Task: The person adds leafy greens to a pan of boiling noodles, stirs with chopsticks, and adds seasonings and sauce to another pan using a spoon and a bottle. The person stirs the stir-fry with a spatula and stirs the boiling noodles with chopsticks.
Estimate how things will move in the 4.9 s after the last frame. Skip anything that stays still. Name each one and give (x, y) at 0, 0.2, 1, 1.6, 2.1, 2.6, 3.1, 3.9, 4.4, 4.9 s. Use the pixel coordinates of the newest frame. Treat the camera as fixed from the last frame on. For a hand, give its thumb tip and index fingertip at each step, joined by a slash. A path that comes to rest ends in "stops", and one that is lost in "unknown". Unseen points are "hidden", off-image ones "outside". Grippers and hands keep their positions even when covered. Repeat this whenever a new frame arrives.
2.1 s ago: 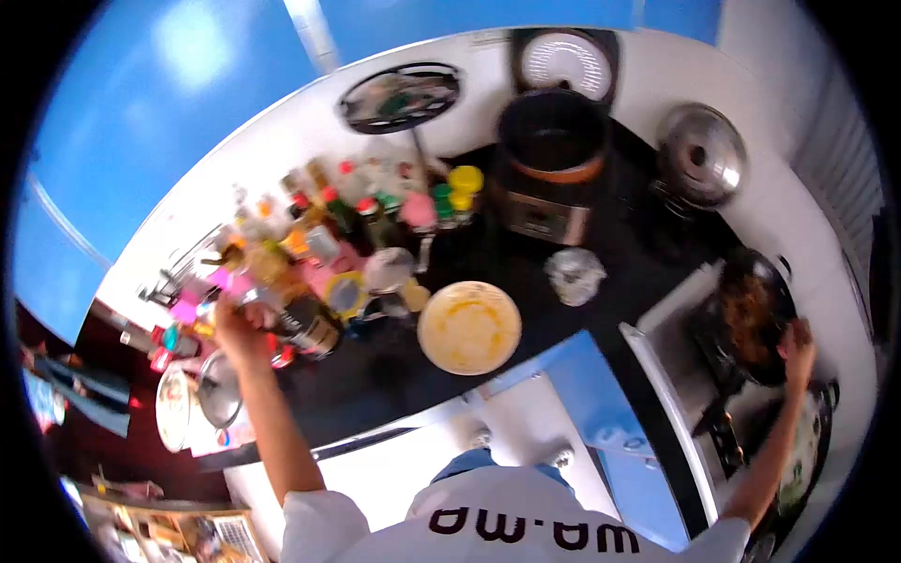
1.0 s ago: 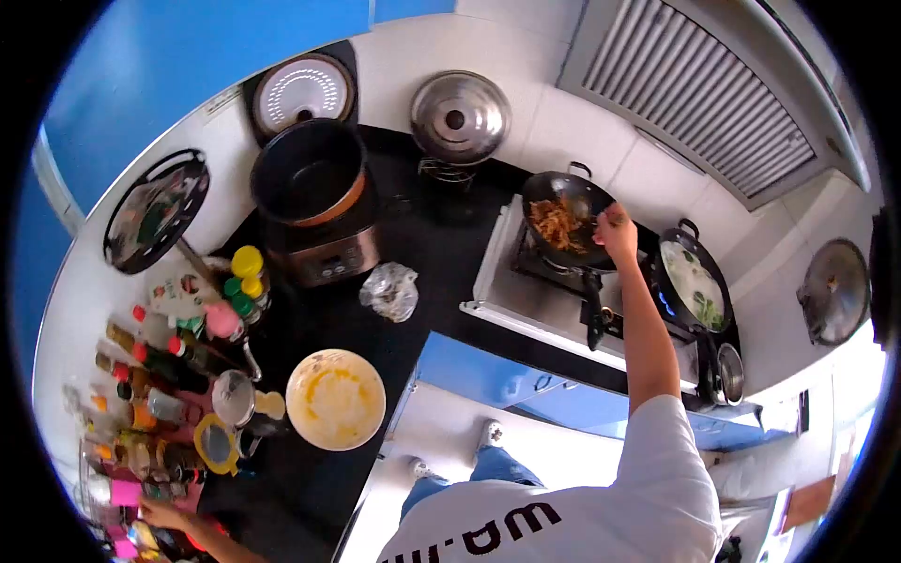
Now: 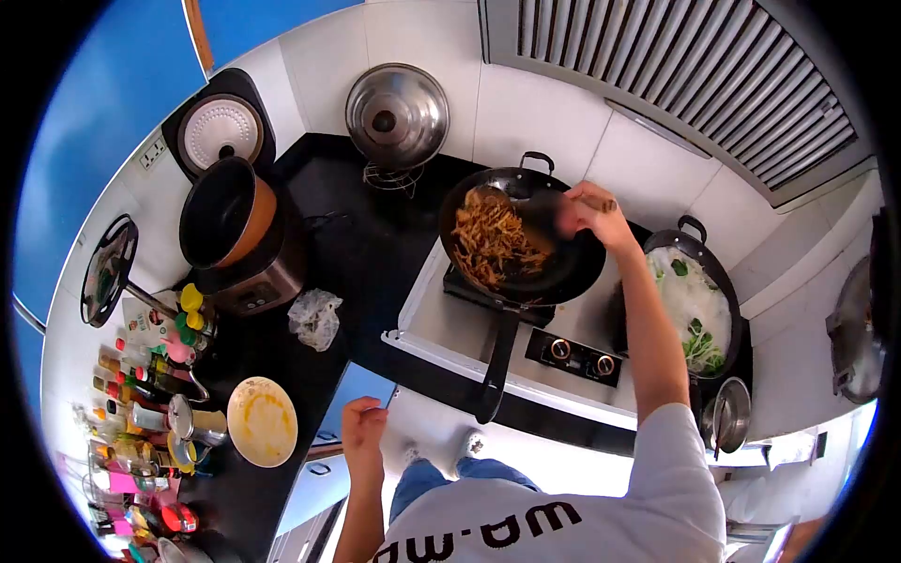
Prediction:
metal spatula with wooden handle: (566, 210) (577, 247) (550, 219) (572, 260) (575, 219) (581, 252) (598, 240) (545, 252) (518, 252) (559, 259)
left hand: (382, 417)/(374, 404) (377, 407)/(370, 395) (366, 388)/(362, 377) (392, 376)/(385, 360) (376, 390)/(368, 377) (370, 390)/(363, 379) (363, 396)/(356, 383) (370, 388)/(363, 375) (369, 391)/(362, 379) (382, 384)/(377, 370)
right hand: (574, 203)/(569, 201) (590, 262)/(581, 251) (556, 227)/(547, 224) (573, 275)/(569, 264) (578, 208)/(576, 213) (591, 226)/(592, 240) (594, 211)/(604, 224) (548, 265)/(544, 253) (535, 277)/(523, 266) (566, 277)/(561, 265)

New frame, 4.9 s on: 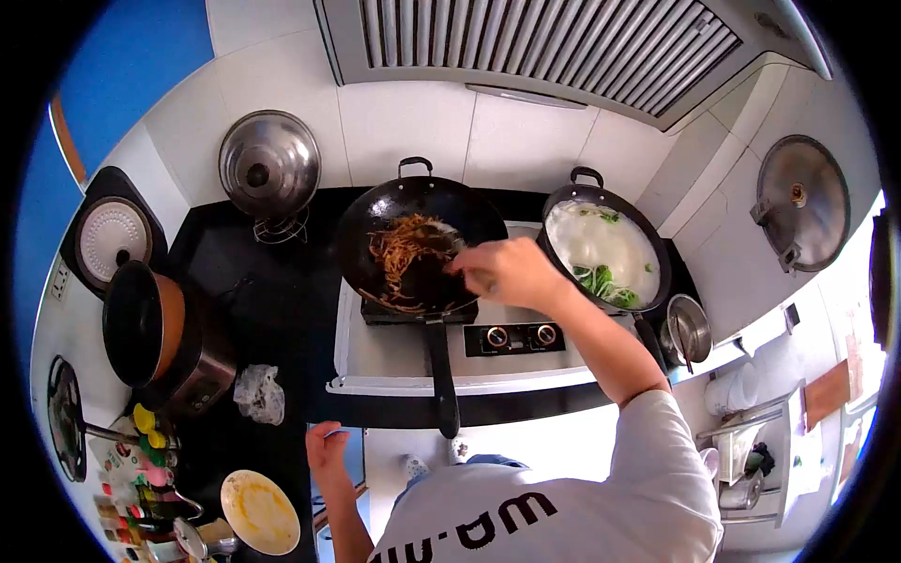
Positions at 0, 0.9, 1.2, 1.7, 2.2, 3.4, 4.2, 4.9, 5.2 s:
metal spatula with wooden handle: (462, 258) (423, 277) (428, 239) (447, 308) stops
pair of dark chopsticks: (683, 345) (683, 345) (683, 345) (683, 345) (683, 345) (699, 331) (645, 248) (657, 224) (646, 241)
left hand: (344, 437)/(335, 426) (335, 442)/(326, 433) (345, 445)/(336, 436) (430, 445)/(425, 436) (560, 418)/(558, 412) (577, 393)/(572, 386) (542, 411)/(538, 404) stops
right hand: (474, 274)/(465, 265) (433, 305)/(432, 298) (431, 269)/(432, 260) (486, 353)/(467, 336) (684, 377)/(685, 341) (709, 329)/(707, 328) (655, 239)/(653, 245) (665, 226)/(664, 233) (655, 237)/(653, 241)

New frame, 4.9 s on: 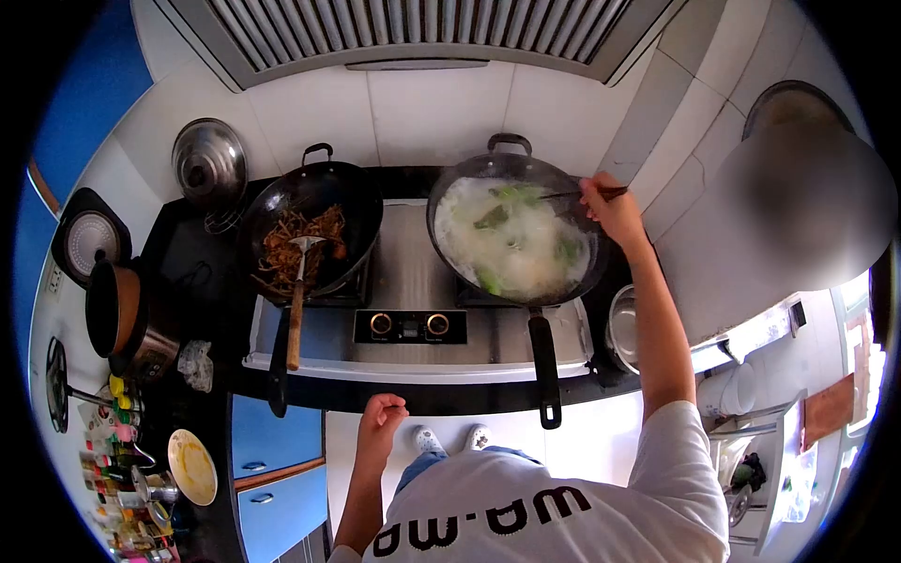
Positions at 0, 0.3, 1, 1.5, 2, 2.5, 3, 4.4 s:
pair of dark chopsticks: (580, 194) (562, 215) (544, 210) (527, 209) (591, 186) (577, 216) (539, 231) (536, 179)
left hand: (402, 411)/(400, 404) (404, 410)/(400, 402) (411, 412)/(404, 403) (406, 417)/(403, 410) (422, 411)/(418, 402) (437, 404)/(433, 395) (434, 403)/(431, 396) (411, 420)/(405, 411)
right hand: (576, 195)/(580, 205) (558, 209)/(560, 215) (540, 207)/(543, 213) (526, 205)/(530, 204) (587, 175)/(591, 186) (575, 202)/(582, 212) (543, 215)/(545, 225) (531, 169)/(534, 175)

